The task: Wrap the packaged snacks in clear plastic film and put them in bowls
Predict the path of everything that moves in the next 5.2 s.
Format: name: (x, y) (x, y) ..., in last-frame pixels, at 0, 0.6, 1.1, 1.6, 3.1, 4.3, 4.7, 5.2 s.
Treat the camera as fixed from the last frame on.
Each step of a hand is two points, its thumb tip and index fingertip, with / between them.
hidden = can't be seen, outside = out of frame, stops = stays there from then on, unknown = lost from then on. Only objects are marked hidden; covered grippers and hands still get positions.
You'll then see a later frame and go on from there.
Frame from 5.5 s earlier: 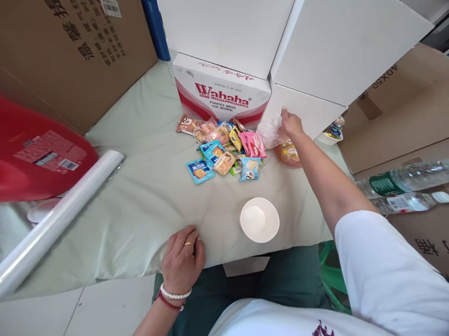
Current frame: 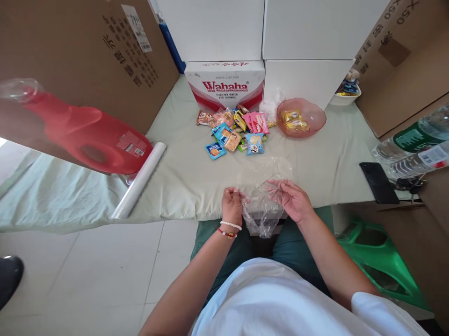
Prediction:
clear plastic film sheet: (264, 199) (257, 183) (259, 185) (259, 185) (259, 185) (252, 174) (255, 176) (248, 177)
light blue snack packet: (254, 144) (254, 144) (254, 144) (279, 123) (254, 181) (254, 181) (254, 181) (245, 176)
left hand: (238, 186)/(236, 191) (239, 180)/(239, 172) (238, 190)/(235, 174) (239, 191)/(233, 173) (231, 187)/(233, 174) (213, 177)/(208, 170) (242, 188)/(250, 182) (243, 193)/(248, 192)
right hand: (279, 183)/(280, 186) (274, 173)/(277, 174) (270, 144)/(272, 146) (271, 129)/(277, 127) (273, 222)/(267, 200) (271, 153)/(270, 152) (250, 164)/(252, 161) (252, 187)/(244, 185)

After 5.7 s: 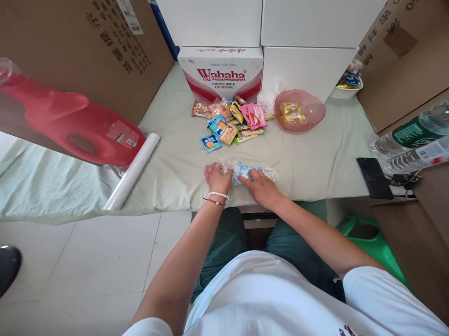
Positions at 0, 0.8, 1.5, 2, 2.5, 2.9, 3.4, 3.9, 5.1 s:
clear plastic film sheet: (244, 173) (259, 176) (288, 136) (310, 105) (310, 109) stops
light blue snack packet: (243, 173) (249, 174) (283, 136) (310, 106) (310, 109) stops
clear plastic film sheet: hidden hidden hidden hidden hidden hidden (285, 143) (271, 177) (243, 179)
left hand: (232, 168)/(227, 169) (251, 188)/(258, 176) (221, 197)/(226, 188) (210, 180)/(210, 176) (208, 180)/(209, 175) (208, 181)/(210, 176) (209, 179)/(210, 178) (256, 182)/(258, 183) (220, 178)/(223, 182)
right hand: (251, 184)/(238, 177) (269, 179)/(274, 172) (222, 178)/(233, 169) (313, 106)/(306, 99) unknown

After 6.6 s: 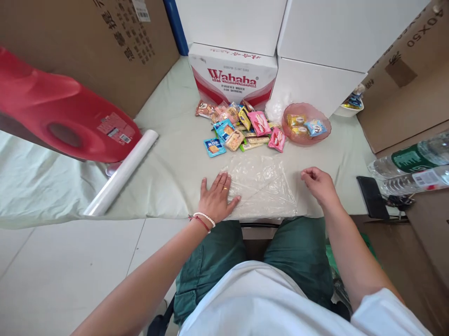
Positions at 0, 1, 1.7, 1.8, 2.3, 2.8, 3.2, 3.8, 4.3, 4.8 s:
clear plastic film sheet: (261, 187) (261, 187) (261, 187) (261, 187) (261, 187) (261, 187) (261, 187) (261, 187) (261, 187) (252, 189)
yellow snack packet: (244, 119) hidden (255, 185) (258, 178) (256, 153) (254, 130) stops
brown snack packet: (205, 110) (205, 110) (205, 110) (205, 110) (205, 110) (210, 79) (245, 181) (247, 183) stops
left hand: (238, 195)/(233, 176) (237, 195)/(232, 175) (237, 195)/(232, 175) (237, 195)/(232, 175) (237, 195)/(232, 176) (237, 195)/(231, 176) (238, 196)/(231, 174) (235, 192)/(230, 174) (209, 207)/(227, 191) (214, 210)/(234, 193)

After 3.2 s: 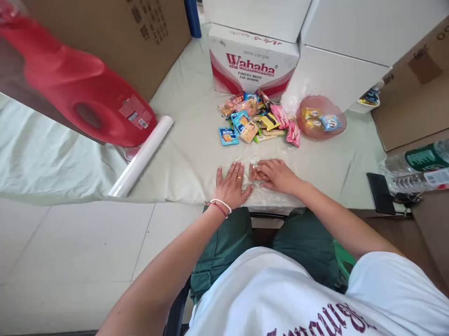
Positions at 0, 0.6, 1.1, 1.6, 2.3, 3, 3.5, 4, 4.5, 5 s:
clear plastic film sheet: (270, 182) (270, 182) (270, 182) (266, 180) (263, 169) (263, 165) (257, 170) (259, 171) (269, 173) (253, 183)
brown snack packet: (257, 172) (258, 174) (260, 174) (260, 174) (260, 174) (260, 174) (257, 173) (254, 170) (259, 170) (251, 183)
left hand: (252, 186)/(246, 165) (249, 182)/(243, 164) (224, 195)/(241, 181) (229, 197)/(248, 183) (239, 167)/(237, 167) (249, 161)/(235, 138) (244, 162)/(243, 159) (246, 166)/(247, 164) (267, 189)/(270, 169) (265, 202)/(269, 188)
right hand: (260, 182)/(256, 171) (269, 184)/(263, 179) (283, 205)/(277, 201) (289, 180)/(283, 182) (292, 154)/(290, 158) (251, 136)/(250, 137) (261, 167)/(256, 166) (263, 181)/(253, 180) (285, 172)/(286, 166) (253, 164)/(255, 159)

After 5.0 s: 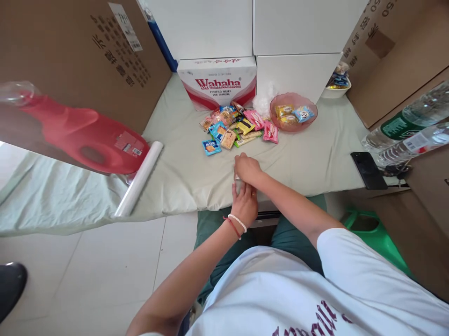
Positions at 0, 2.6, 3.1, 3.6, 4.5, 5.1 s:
clear plastic film sheet: (240, 184) hidden (289, 109) stops
brown snack packet: (240, 184) hidden (289, 109) stops
clear plastic film sheet: hidden (281, 103) (256, 103) (268, 166) (275, 194) (265, 199)
left hand: (253, 199)/(255, 185) (211, 182)/(212, 182) (210, 183)/(212, 183) (220, 183)/(219, 182) (253, 196)/(253, 196) (263, 195)/(258, 199)
right hand: (235, 166)/(238, 162) (283, 106)/(291, 103) (262, 116)/(262, 114) (270, 161)/(275, 162) (297, 190)/(299, 189) (291, 191)/(285, 193)

